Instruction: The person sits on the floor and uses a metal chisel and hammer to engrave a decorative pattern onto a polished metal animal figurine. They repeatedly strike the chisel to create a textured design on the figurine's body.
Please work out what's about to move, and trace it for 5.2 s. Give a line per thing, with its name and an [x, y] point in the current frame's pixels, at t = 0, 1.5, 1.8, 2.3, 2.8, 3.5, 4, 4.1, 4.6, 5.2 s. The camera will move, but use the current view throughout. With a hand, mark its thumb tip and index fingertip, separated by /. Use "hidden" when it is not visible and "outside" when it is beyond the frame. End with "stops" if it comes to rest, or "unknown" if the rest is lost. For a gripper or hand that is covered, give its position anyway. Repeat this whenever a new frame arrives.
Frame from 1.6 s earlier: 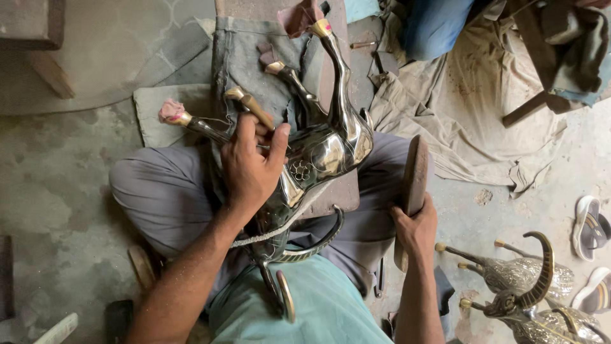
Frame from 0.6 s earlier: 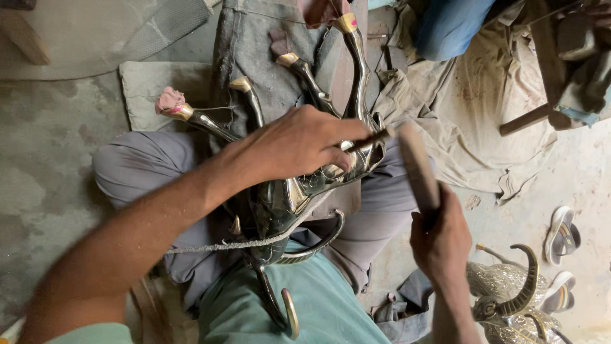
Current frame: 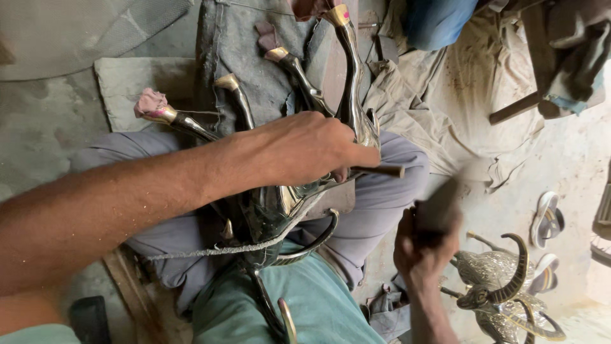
small metal chisel: [368, 169] [347, 120] [306, 113] [278, 123] [281, 117] [312, 118] [355, 140] [349, 139] [289, 125] [302, 126]
wooden mallet stick: [439, 212] [457, 102] [406, 54] [336, 14] [385, 27] [427, 73] [472, 143] [473, 129] [391, 66] [405, 80]
left hand: [344, 156]/[369, 160] [344, 142]/[335, 123] [321, 134]/[302, 118] [303, 134]/[279, 132] [304, 131]/[281, 127] [324, 144]/[306, 122] [342, 153]/[349, 133] [342, 156]/[347, 132] [309, 142]/[288, 133] [316, 145]/[299, 135]
right hand: [414, 215]/[446, 198] [470, 118]/[478, 82] [429, 66]/[407, 49] [371, 15]/outside [419, 36]/[390, 0] [454, 91]/[437, 75] [456, 161]/[471, 128] [454, 151]/[465, 121] [412, 63]/[400, 57] [429, 81]/[414, 69]

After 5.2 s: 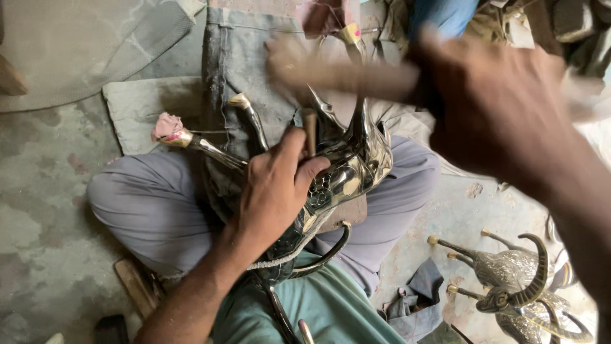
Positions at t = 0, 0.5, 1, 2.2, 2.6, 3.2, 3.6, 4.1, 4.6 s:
small metal chisel: [311, 140] [363, 162] [329, 150] [375, 200] [368, 176] [371, 205] [366, 196] [335, 165] [328, 174]
wooden mallet stick: [420, 84] [514, 149] [426, 120] [422, 227] [432, 218] [411, 232] [422, 227] [445, 186] [449, 164]
left hand: [327, 159]/[309, 149] [346, 164]/[357, 154] [338, 173]/[325, 152] [354, 195]/[377, 194] [368, 195]/[371, 171] [356, 212]/[377, 202] [347, 200]/[370, 192] [349, 184]/[335, 170] [347, 183]/[332, 176]
right hand: [448, 84]/[431, 71] [464, 185]/[476, 166] [456, 140]/[444, 124] [409, 238]/[436, 220] [432, 238]/[448, 210] [397, 244]/[420, 226] [408, 240]/[432, 220] [462, 200]/[461, 185] [459, 185]/[463, 168]

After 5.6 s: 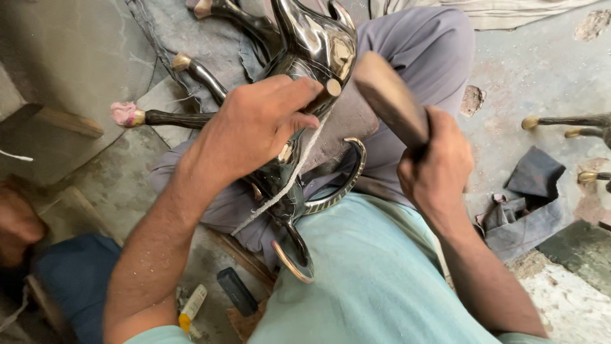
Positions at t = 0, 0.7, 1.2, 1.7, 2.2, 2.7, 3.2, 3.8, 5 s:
small metal chisel: [319, 99] [320, 107] [255, 105] [240, 109] [271, 103] [306, 96] [328, 108] [325, 98] [224, 103]
wooden mallet stick: [409, 119] [436, 113] [392, 51] [364, 49] [334, 48] [438, 77] [475, 108] [413, 102] [322, 45]
left hand: [317, 120]/[321, 92] [303, 119]/[313, 103] [275, 108]/[251, 103] [264, 102]/[244, 105] [272, 112]/[254, 103] [305, 117]/[292, 95] [312, 118]/[314, 103] [304, 112]/[307, 90] [249, 107]/[231, 105]
right hand: [420, 145]/[425, 110] [444, 120]/[441, 96] [438, 55]/[419, 29] unknown

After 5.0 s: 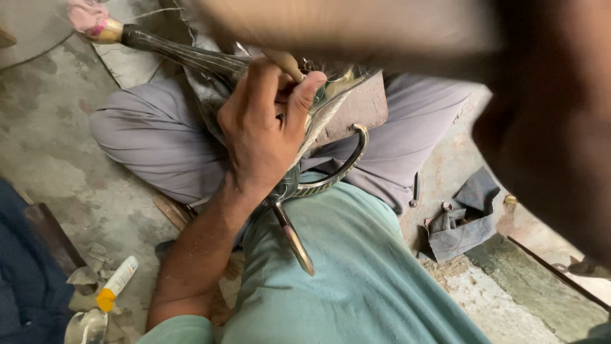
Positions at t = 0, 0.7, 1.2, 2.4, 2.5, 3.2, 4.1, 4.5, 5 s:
small metal chisel: [288, 67] [313, 70] [331, 73] [359, 64] [368, 64] hidden [360, 97] [393, 106] [371, 141]
wooden mallet stick: [439, 38] [417, 50] [593, 44] [441, 100] [484, 96] [485, 95] [491, 147] [423, 151] [415, 161]
left hand: [319, 80]/[293, 72] [315, 93]/[289, 85] [345, 94]/[327, 58] [356, 98]/[365, 43] [354, 98]/[367, 47] [322, 85]/[291, 69] [359, 113]/[363, 78] [365, 112]/[369, 101] [362, 126]/[368, 128]
right hand: [517, 90]/[514, 34] [492, 46]/outside [550, 63]/[544, 15] [454, 132]/[465, 97] [461, 127]/[477, 91] [530, 121]/[535, 67] [451, 147]/[484, 137] [398, 159]/[430, 142] [360, 159]/[378, 157]

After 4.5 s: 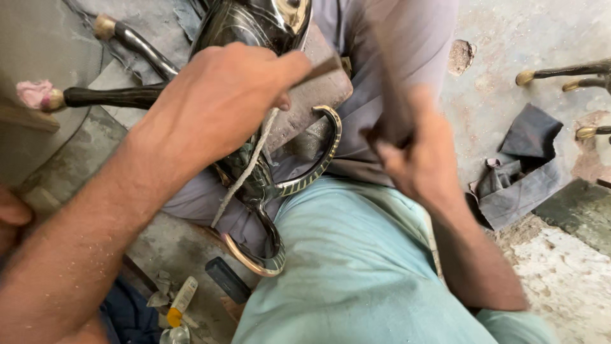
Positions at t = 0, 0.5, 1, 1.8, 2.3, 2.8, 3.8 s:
small metal chisel: [313, 73] [324, 116] [329, 107] [284, 51] [260, 85] [291, 71] [337, 89]
wooden mallet stick: [393, 105] [405, 118] [408, 106] [392, 103] [435, 58] [463, 66] [394, 112]
left hand: [285, 91]/[282, 79] [303, 105]/[317, 104] [305, 103]/[325, 96] [299, 86]/[288, 53] [283, 93]/[260, 78] [296, 92]/[293, 63] [311, 101]/[331, 86]
right hand: [367, 125]/[397, 92] [339, 137]/[358, 128] [357, 135]/[385, 118] [376, 147]/[404, 106] [445, 88]/[441, 23] [460, 113]/[488, 46] [359, 144]/[386, 116]

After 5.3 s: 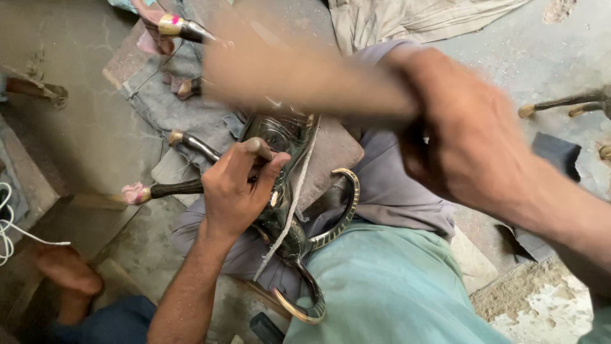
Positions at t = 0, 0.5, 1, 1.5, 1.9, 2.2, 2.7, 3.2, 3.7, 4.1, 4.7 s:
small metal chisel: [264, 152] [319, 151] [339, 150] [343, 164] [314, 150] [241, 149] [279, 147] [317, 144] [297, 140] [205, 140] [198, 158]
wooden mallet stick: [372, 94] [419, 162] [415, 188] [449, 183] [417, 154] [393, 116] [316, 96] [434, 135] [405, 147] [382, 111] [416, 105]
left hand: [287, 157]/[268, 149] [313, 168]/[316, 145] [322, 168]/[335, 152] [318, 166]/[333, 155] [303, 165]/[304, 149] [270, 156]/[249, 151] [269, 166]/[249, 163] [305, 159]/[303, 142] [289, 152]/[286, 135] [232, 141]/[214, 133] [219, 158]/[207, 154]
right hand: [403, 124]/[395, 65] [439, 176]/[444, 140] [412, 212]/[423, 179] [419, 202]/[439, 170] [424, 175]/[433, 140] [419, 135]/[401, 98] [352, 105]/[322, 64] [429, 147]/[424, 116] [417, 165]/[416, 128] [402, 137]/[390, 91] [419, 142]/[419, 100]

